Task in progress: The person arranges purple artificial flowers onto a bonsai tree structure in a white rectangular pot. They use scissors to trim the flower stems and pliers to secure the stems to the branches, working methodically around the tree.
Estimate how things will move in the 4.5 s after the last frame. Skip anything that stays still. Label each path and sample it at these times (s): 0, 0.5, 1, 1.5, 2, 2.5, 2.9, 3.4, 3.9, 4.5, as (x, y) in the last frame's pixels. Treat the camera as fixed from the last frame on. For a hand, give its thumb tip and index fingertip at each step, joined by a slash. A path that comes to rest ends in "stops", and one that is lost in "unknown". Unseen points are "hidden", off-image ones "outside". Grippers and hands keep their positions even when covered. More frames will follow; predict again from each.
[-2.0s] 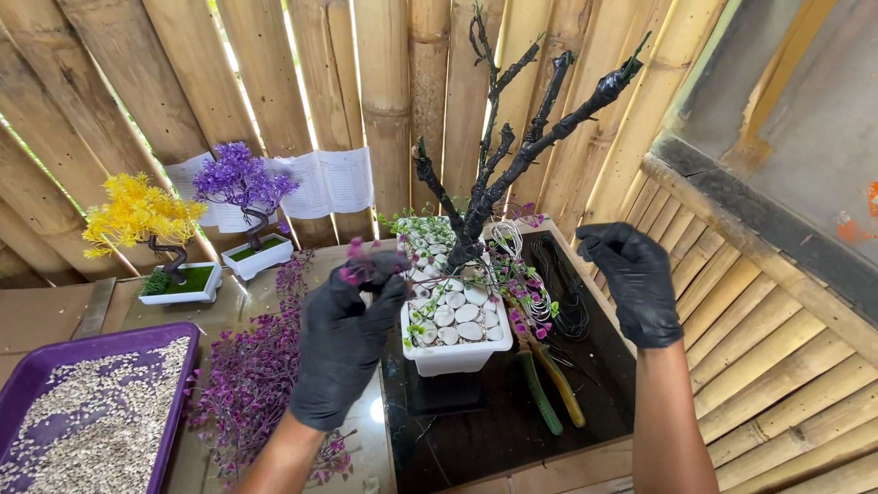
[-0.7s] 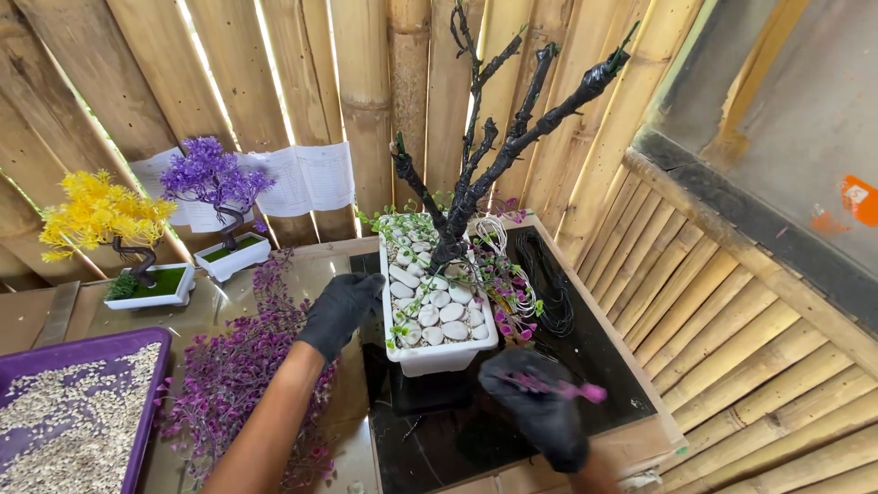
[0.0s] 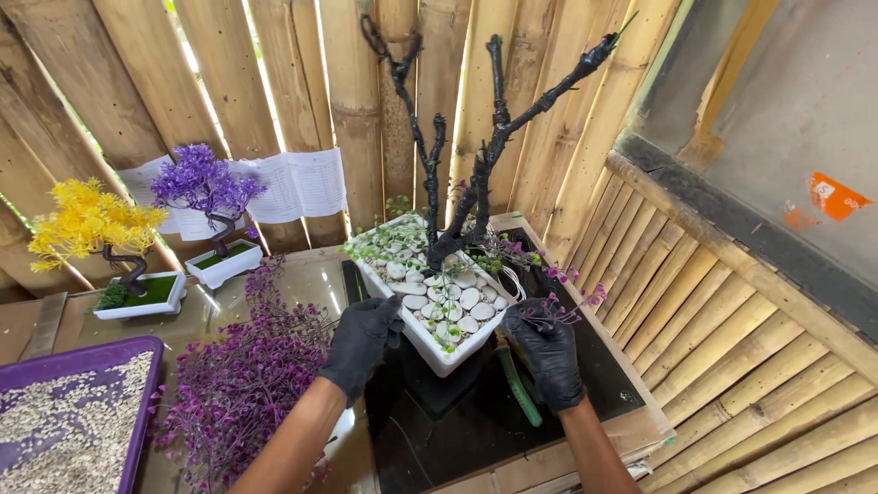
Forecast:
purple artificial flower sprig: (565, 305) (614, 348) (667, 328) (583, 311) (521, 293) (534, 293) (555, 279) (550, 274) (554, 267) (559, 262)
left hand: (400, 296)/(401, 311) (401, 296)/(396, 314) (455, 232)/(458, 216) (463, 233)/(465, 213) (472, 237)/(475, 219) (471, 230)/(473, 214) (468, 230)/(471, 211) (471, 232)/(477, 225) (474, 233)/(478, 226) (483, 243)/(474, 218)
right hand: (507, 319)/(511, 312) (557, 327)/(559, 315) (613, 313)/(618, 293) (536, 273)/(547, 248) (498, 248)/(503, 242) (498, 247)/(505, 242) (503, 243)/(510, 238) (509, 253)/(519, 240) (550, 250)/(532, 234) (539, 253)/(537, 229)

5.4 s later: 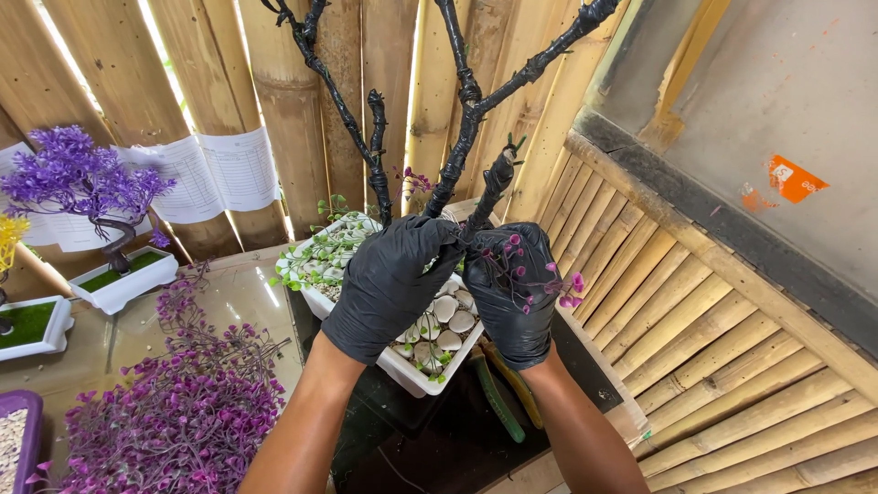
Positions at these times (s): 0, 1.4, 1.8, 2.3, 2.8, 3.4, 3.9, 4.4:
purple artificial flower sprig: (532, 274) (507, 294) (531, 281) (522, 282) (556, 273) stops
left hand: (466, 246)/(457, 228) (478, 245)/(467, 223) (467, 254)/(467, 228) (462, 254)/(458, 233) (330, 214)/(341, 189) (282, 253)/(295, 214) (291, 246)/(274, 208) (252, 328)/(224, 292)
right hand: (485, 266)/(509, 237) (523, 295)/(502, 278) (475, 276)/(498, 253) (489, 274)/(517, 252) (560, 369)/(581, 364) (488, 326)/(488, 301) (490, 285)/(483, 261) (512, 289)/(507, 272)

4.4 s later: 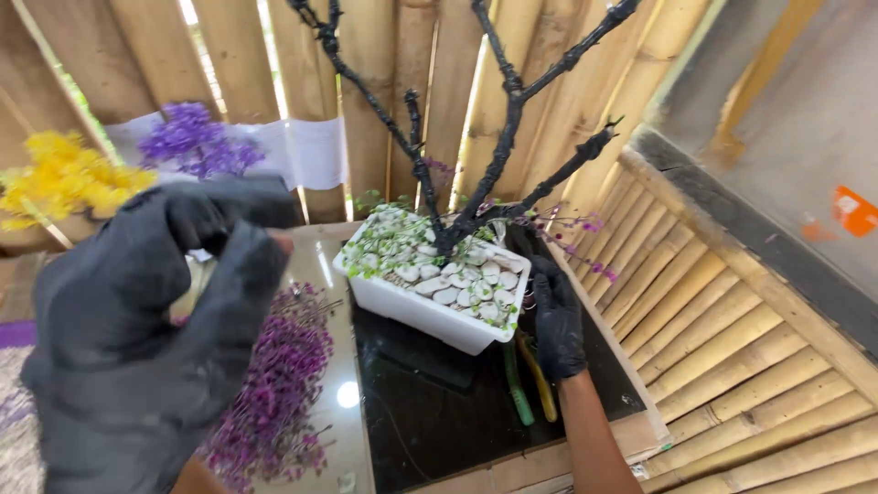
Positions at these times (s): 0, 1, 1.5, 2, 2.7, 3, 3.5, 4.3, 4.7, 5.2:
purple artificial flower sprig: hidden hidden hidden (325, 356) (440, 357) (413, 383) (424, 342) (433, 172) (431, 170) (429, 182)
left hand: (320, 249)/(301, 222) (308, 316)/(293, 311) (239, 323)/(239, 301) (265, 373)/(275, 347) (274, 383)/(278, 340) (403, 413)/(389, 334) (458, 369)/(461, 356) (489, 198)/(484, 190) (493, 199)/(481, 194) (500, 198)/(476, 198)
right hand: (539, 272)/(536, 257) (543, 285)/(559, 282) (364, 335)/(329, 322) (365, 349)/(359, 351) (497, 382)/(477, 379) (462, 394)/(455, 397) (467, 365)/(462, 361) (505, 272)/(513, 227) (494, 263)/(505, 220) (514, 270)/(516, 265)

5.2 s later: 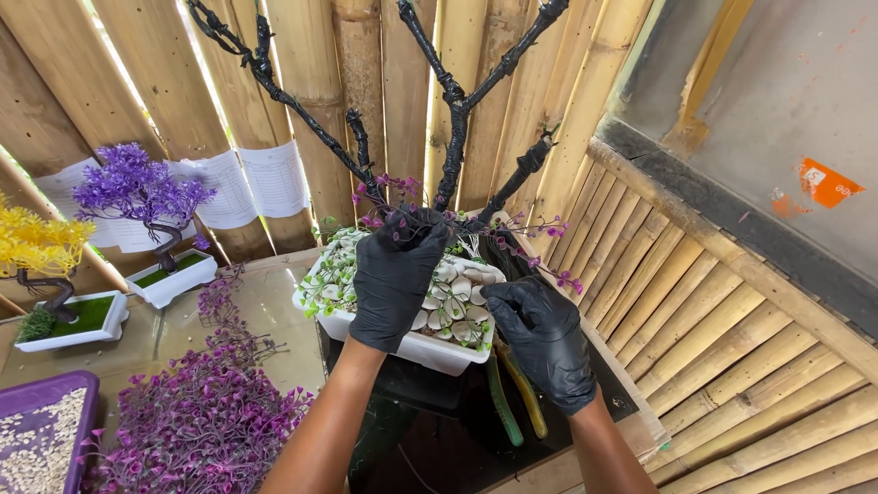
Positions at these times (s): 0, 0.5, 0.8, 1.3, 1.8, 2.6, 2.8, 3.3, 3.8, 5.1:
purple artificial flower sprig: (384, 210) (374, 210) (351, 203) (373, 175) (420, 225) (418, 225) (418, 225) (414, 226) (437, 234) (463, 241)
pliers with green and yellow handles: (512, 387) (512, 387) (512, 387) (512, 387) (512, 387) (527, 386) (542, 386) (592, 437) (583, 258) (529, 226)
left hand: (460, 220)/(437, 220) (457, 213)/(432, 213) (428, 206)/(420, 203) (429, 224)/(432, 220) (436, 232)/(436, 212) (435, 229)/(427, 221) (436, 231)/(425, 221) (433, 232)/(421, 221) (433, 242)/(446, 220) (449, 243)/(459, 221)
right hand: (484, 295)/(485, 289) (486, 297)/(487, 294) (486, 287)/(489, 281) (558, 281)/(562, 283) (582, 346)/(583, 354) (541, 407)/(547, 410) (556, 409)/(556, 418) (613, 491)/(581, 460) (617, 320)/(608, 278) (566, 247)/(565, 250)

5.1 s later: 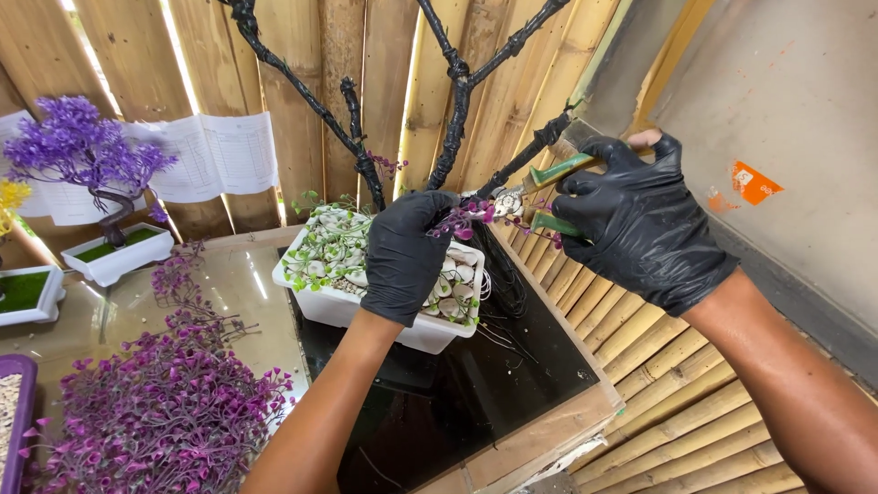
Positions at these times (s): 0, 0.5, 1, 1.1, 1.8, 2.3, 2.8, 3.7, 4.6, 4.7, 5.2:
purple artificial flower sprig: (462, 218) (461, 219) (461, 227) (463, 230) (467, 241) (420, 204) (341, 164) (369, 186) (357, 196) (355, 195) (363, 198)
pliers with green and yellow handles: (539, 200) (537, 198) (538, 196) (537, 196) (586, 194) (694, 337) (484, 388) (489, 378) stops
left hand: (448, 220)/(460, 198) (443, 223)/(456, 195) (447, 220)/(457, 197) (446, 224)/(457, 198) (443, 228)/(460, 203) (447, 202)/(446, 188) (396, 181)/(412, 175) (432, 208)/(435, 212) (420, 204)/(427, 201) (385, 206)/(415, 198) (437, 209)/(434, 206)
right hand: (565, 224)/(565, 226) (577, 223)/(587, 206) (563, 219)/(566, 214) (564, 213)/(563, 211) (612, 238)/(617, 216) (686, 358)/(662, 335) (503, 408)/(507, 385) (579, 282)/(589, 266) (476, 208)/(487, 193) stops

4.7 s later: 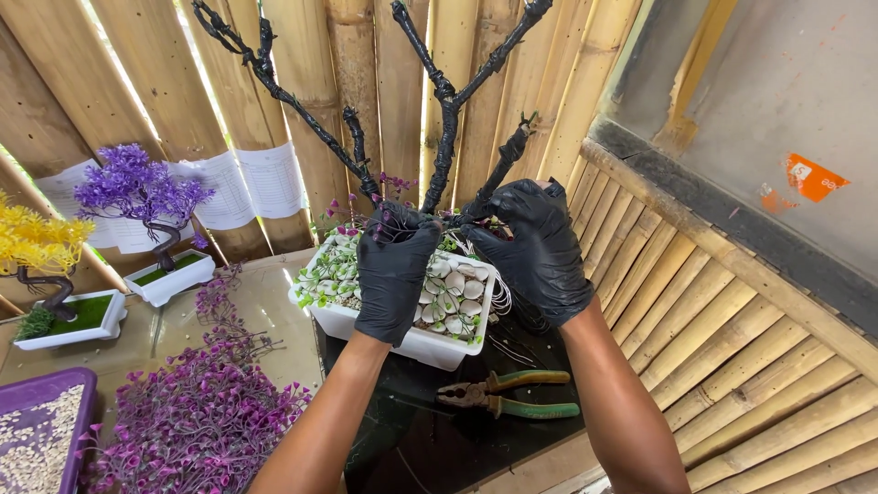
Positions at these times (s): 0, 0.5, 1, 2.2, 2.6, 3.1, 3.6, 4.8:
purple artificial flower sprig: (357, 217) (359, 221) (364, 223) (388, 231) (430, 237) hidden hidden (426, 246)
left hand: (386, 226)/(416, 217) (433, 227)/(429, 224) (458, 231)/(433, 219) (371, 193)/(378, 196) (361, 192)/(361, 190) (465, 229)/(444, 213) (463, 244)/(441, 220) (335, 342)/(336, 315)
right hand: (459, 226)/(468, 209) (459, 227)/(466, 214) (453, 229)/(471, 206) (461, 233)/(473, 216) (458, 231)/(476, 210) (465, 234)/(475, 212) (469, 227)/(475, 214) (473, 291)/(468, 279)

